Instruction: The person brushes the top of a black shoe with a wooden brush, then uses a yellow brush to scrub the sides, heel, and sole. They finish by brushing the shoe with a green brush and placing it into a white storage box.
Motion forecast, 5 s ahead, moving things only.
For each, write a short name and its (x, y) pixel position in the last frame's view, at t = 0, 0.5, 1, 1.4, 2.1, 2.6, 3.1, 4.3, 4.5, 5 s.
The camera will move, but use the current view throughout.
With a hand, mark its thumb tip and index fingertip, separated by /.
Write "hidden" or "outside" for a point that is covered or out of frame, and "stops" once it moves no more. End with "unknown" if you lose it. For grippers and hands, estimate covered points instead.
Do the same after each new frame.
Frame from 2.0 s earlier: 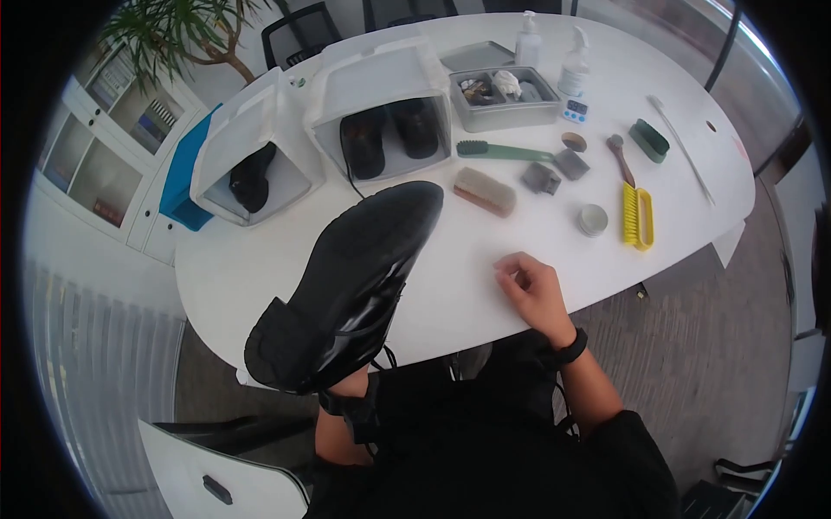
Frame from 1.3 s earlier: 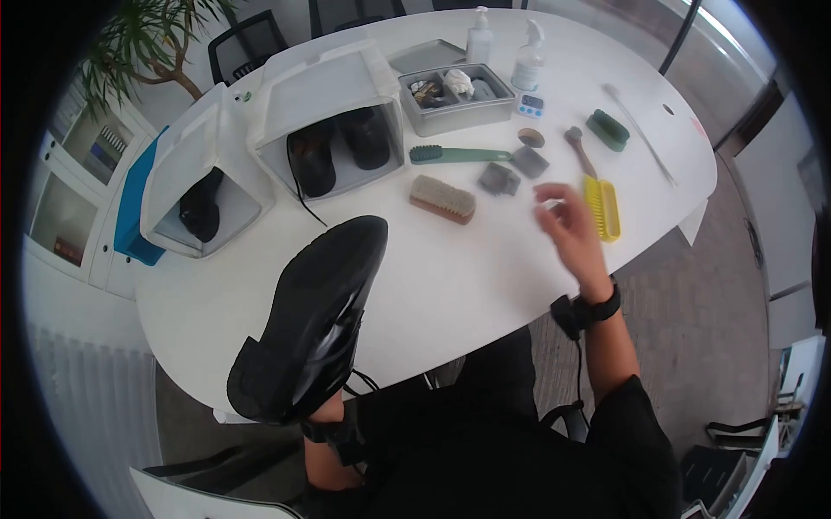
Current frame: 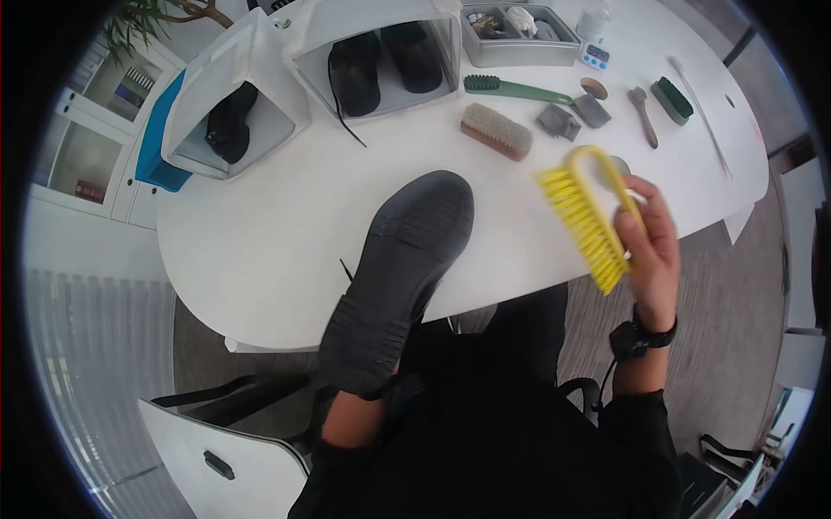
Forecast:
black leather lace-up shoe: (395, 278) (410, 266) (429, 278) (427, 289) (436, 287) (417, 291) (419, 290) (420, 288) (414, 287) (411, 286)
yellow scrub brush with loop handle: (591, 215) (544, 264) (513, 238) (493, 258) (470, 195) (493, 267) (441, 180) (430, 188) (405, 175) (480, 273)
left hand: (359, 311)/(378, 284) (426, 299)/(418, 271) (451, 307)/(439, 280) (456, 326)/(447, 288) (451, 354)/(455, 321) (437, 357)/(437, 320) (428, 375)/(424, 324) (436, 361)/(435, 323) (438, 359)/(434, 321) (433, 357)/(427, 319)
right hand: (623, 211)/(618, 180) (547, 293)/(558, 246) (514, 275)/(532, 251) (508, 290)/(523, 208) (481, 219)/(484, 142) (503, 290)/(501, 216) (457, 212)/(448, 136) (450, 223)/(431, 146) (431, 209)/(406, 134) (495, 301)/(489, 228)

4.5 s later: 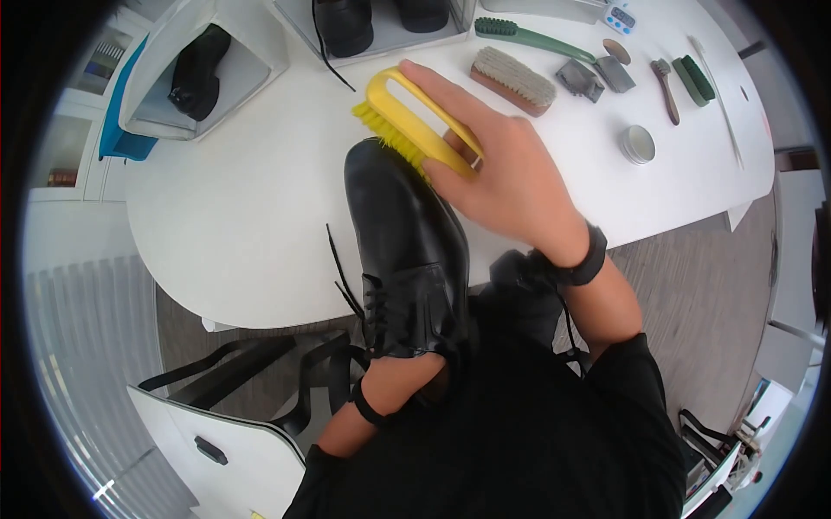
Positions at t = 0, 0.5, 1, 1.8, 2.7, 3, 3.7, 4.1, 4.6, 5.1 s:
black leather lace-up shoe: (410, 256) (407, 254) (408, 250) (407, 248) (410, 245) (406, 247) (402, 263) (394, 265) (393, 256) (395, 263)
yellow scrub brush with loop handle: (413, 125) (496, 247) (412, 124) (482, 210) (422, 149) (472, 212) (496, 260) (479, 309) (502, 346) (457, 295)
left hand: (438, 338)/(435, 296) (433, 336)/(425, 293) (434, 330)/(436, 287) (431, 323)/(429, 284) (439, 321)/(435, 281) (443, 313)/(428, 274) (438, 303)/(423, 263) (438, 298)/(423, 262) (428, 309)/(415, 274) (448, 298)/(435, 263)
right hand: (442, 168)/(416, 72) (511, 282)/(514, 197) (437, 163)/(410, 66) (494, 250)/(491, 158) (446, 183)/(423, 79) (484, 247)/(477, 147) (502, 297)/(521, 205) (495, 344)/(509, 261) (510, 373)/(520, 309) (474, 324)/(475, 250)

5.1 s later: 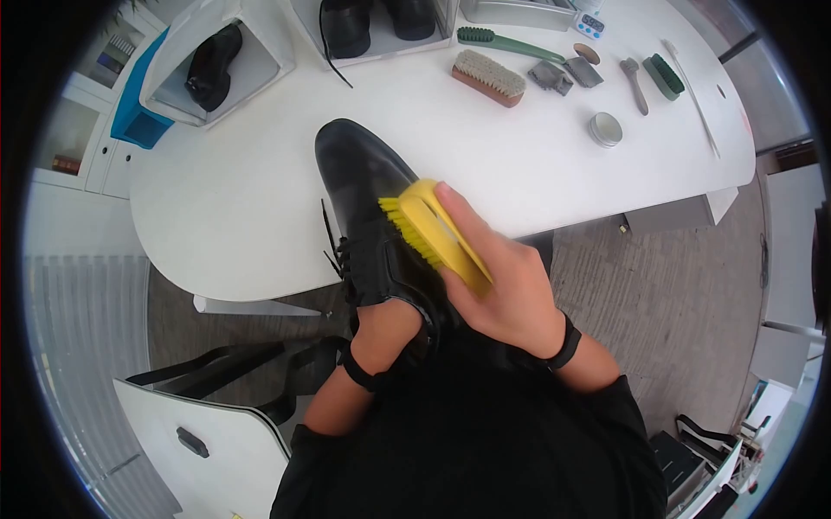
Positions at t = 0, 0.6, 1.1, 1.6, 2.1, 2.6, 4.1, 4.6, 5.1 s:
yellow scrub brush with loop handle: (435, 234) (446, 271) (462, 276) (435, 226) (452, 214) (466, 260) (454, 251) (436, 213) (459, 279)
left hand: (430, 259)/(418, 226) (423, 271)/(405, 236) (421, 279)/(403, 238) (422, 262)/(412, 228) (428, 265)/(417, 226) (424, 263)/(416, 230) (415, 266)/(394, 231) (415, 266)/(393, 228) (412, 269)/(391, 234)
right hand: (453, 271)/(447, 184) (466, 305)/(454, 226) (478, 311)/(478, 228) (451, 262)/(454, 170) (462, 245)/(481, 156) (477, 293)/(491, 210) (466, 281)/(469, 193) (452, 249)/(457, 156) (472, 311)/(476, 232)

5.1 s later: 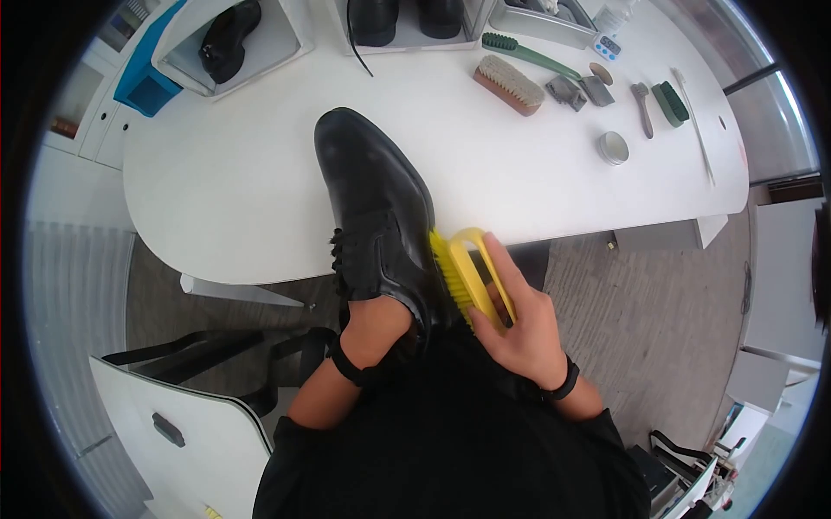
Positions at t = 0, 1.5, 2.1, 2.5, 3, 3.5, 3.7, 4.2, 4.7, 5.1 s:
yellow scrub brush with loop handle: (470, 278) (487, 310) (491, 314) (475, 307) (475, 279) (470, 285) (468, 278) (475, 277) stops
right hand: (479, 311)/(493, 232) (498, 340)/(505, 266) (499, 344)/(508, 269) (486, 340)/(492, 261) (487, 311)/(494, 233) (484, 316)/(491, 236) (480, 313)/(486, 232) (487, 310)/(495, 225) (490, 310)/(500, 230) (492, 308)/(502, 228)

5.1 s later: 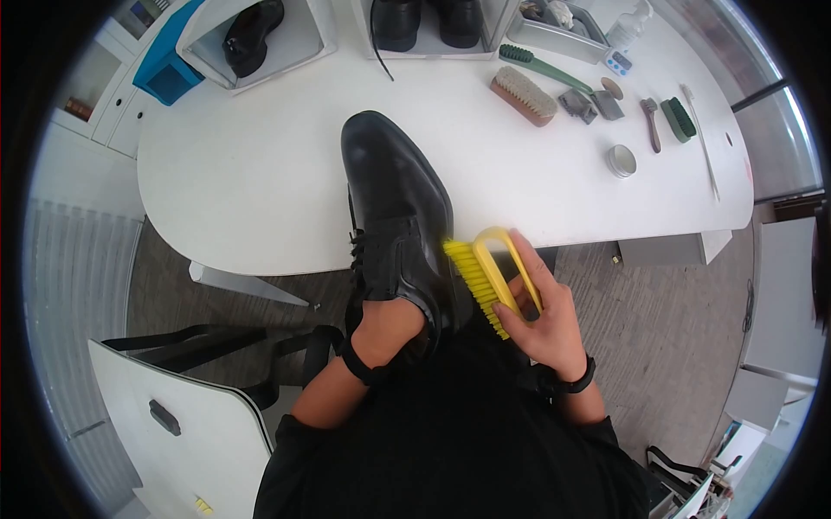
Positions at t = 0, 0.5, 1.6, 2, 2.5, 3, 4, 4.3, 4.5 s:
black leather lace-up shoe: (401, 221) (400, 222) (403, 219) (416, 211) (428, 210) stops
yellow scrub brush with loop handle: (492, 279) (492, 279) (457, 259) (472, 116) (476, 88) (477, 105) (429, 152) (451, 134) (494, 94)
left hand: (432, 275)/(412, 233) (432, 276)/(412, 234) (425, 268)/(422, 240) (426, 263)/(420, 225) (434, 304)/(435, 301) (441, 297)/(438, 297) (443, 302)/(442, 299) stops
right hand: (501, 309)/(515, 231) (499, 309)/(515, 229) (476, 291)/(481, 203) (480, 150)/(489, 69) (484, 134)/(475, 53) (493, 137)/(485, 54) (463, 165)/(407, 95) (488, 158)/(448, 76) (506, 141)/(489, 69)

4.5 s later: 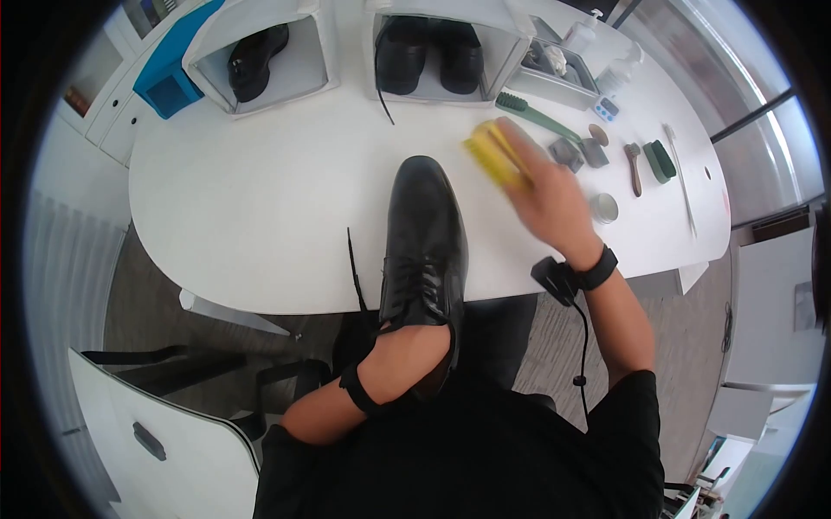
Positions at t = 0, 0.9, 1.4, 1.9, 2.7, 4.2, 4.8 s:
yellow scrub brush with loop handle: (496, 153) (482, 195) (465, 179) (466, 169) (489, 182) (482, 188) (495, 217)
left hand: (433, 348)/(433, 340) (453, 316)/(442, 276) (445, 316)/(433, 280) (453, 314)/(433, 278) (449, 325)/(439, 282) (442, 327)/(444, 288) (447, 335)/(449, 293)
right hand: (503, 198)/(494, 129) (498, 219)/(506, 141) (485, 210)/(486, 127) (474, 187)/(477, 126) (493, 203)/(503, 134) (487, 210)/(503, 140) (502, 242)/(517, 171)

